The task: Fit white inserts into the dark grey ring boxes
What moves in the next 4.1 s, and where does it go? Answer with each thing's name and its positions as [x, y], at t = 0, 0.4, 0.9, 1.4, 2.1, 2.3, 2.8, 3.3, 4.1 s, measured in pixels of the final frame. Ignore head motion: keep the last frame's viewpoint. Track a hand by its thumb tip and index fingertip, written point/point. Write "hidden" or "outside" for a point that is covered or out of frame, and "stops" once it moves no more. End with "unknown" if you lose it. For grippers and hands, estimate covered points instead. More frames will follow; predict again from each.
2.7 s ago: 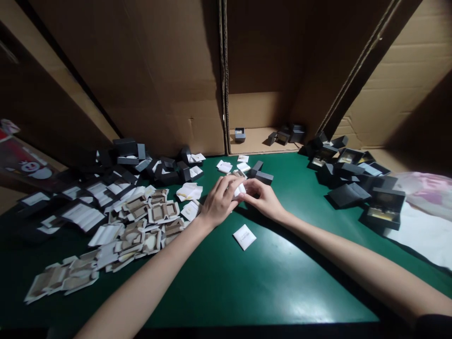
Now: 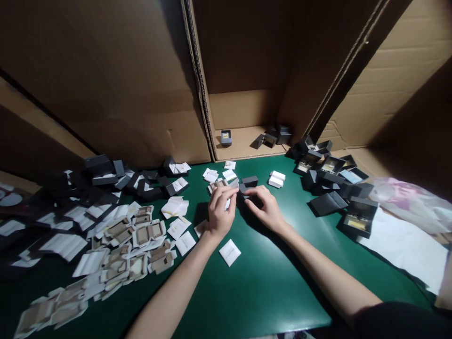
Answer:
dark grey ring box: [249, 186] [259, 190] [235, 181] [236, 183] [236, 183] [236, 183] [236, 183] [236, 183] [239, 190]
white folded insert: [228, 202] [237, 189] [239, 191] [245, 190] [242, 199] [242, 203] [251, 196] [247, 195] [246, 190]
left hand: [234, 196]/[238, 191] [234, 196]/[240, 191] [234, 195]/[239, 190] [241, 202]/[249, 199] [236, 204]/[243, 205] [237, 203]/[245, 201] [247, 204]/[245, 193] [239, 197]/[238, 187] [243, 198]/[240, 181]
right hand: [248, 201]/[245, 195] [247, 205]/[238, 204] [248, 204]/[240, 203] [252, 196]/[255, 187] [245, 203]/[245, 190] [245, 204]/[244, 192] [255, 194]/[258, 186] [253, 196]/[255, 193] [259, 195]/[250, 192]

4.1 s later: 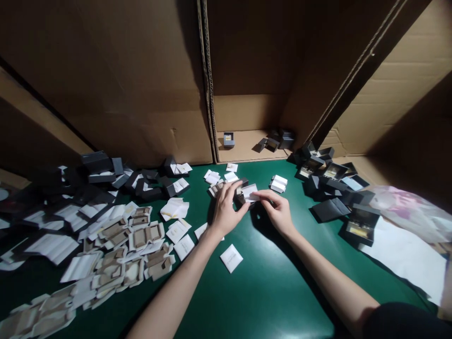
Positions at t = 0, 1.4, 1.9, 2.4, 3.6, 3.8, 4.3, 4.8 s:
right hand: [262, 199]/[253, 196] [263, 203]/[250, 203] [259, 206]/[247, 204] [258, 207]/[246, 204] [259, 209]/[245, 205] stops

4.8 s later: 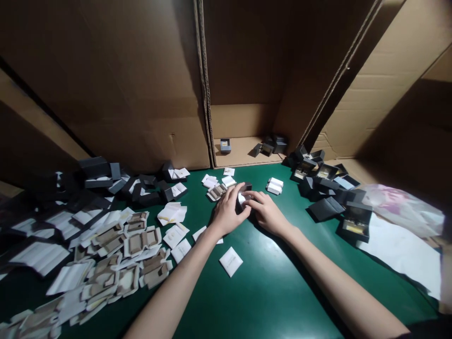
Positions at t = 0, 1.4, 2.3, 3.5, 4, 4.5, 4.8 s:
dark grey ring box: [244, 193] [250, 197] [253, 193] [249, 195] [253, 195] [253, 189] [256, 189]
white folded insert: [275, 186] [265, 192] [254, 205] [244, 206] [245, 203] [247, 200] [250, 201]
left hand: [248, 206]/[246, 185] [252, 209]/[248, 185] [249, 211]/[250, 184] [246, 211]/[248, 185] [246, 207]/[248, 197] [251, 207]/[254, 206] [248, 208]/[252, 197]
right hand: [260, 211]/[244, 207] [266, 196]/[268, 189] [260, 206]/[251, 203] [253, 206]/[249, 207] [253, 205]/[248, 206] [255, 199]/[253, 196] [258, 198]/[255, 196]

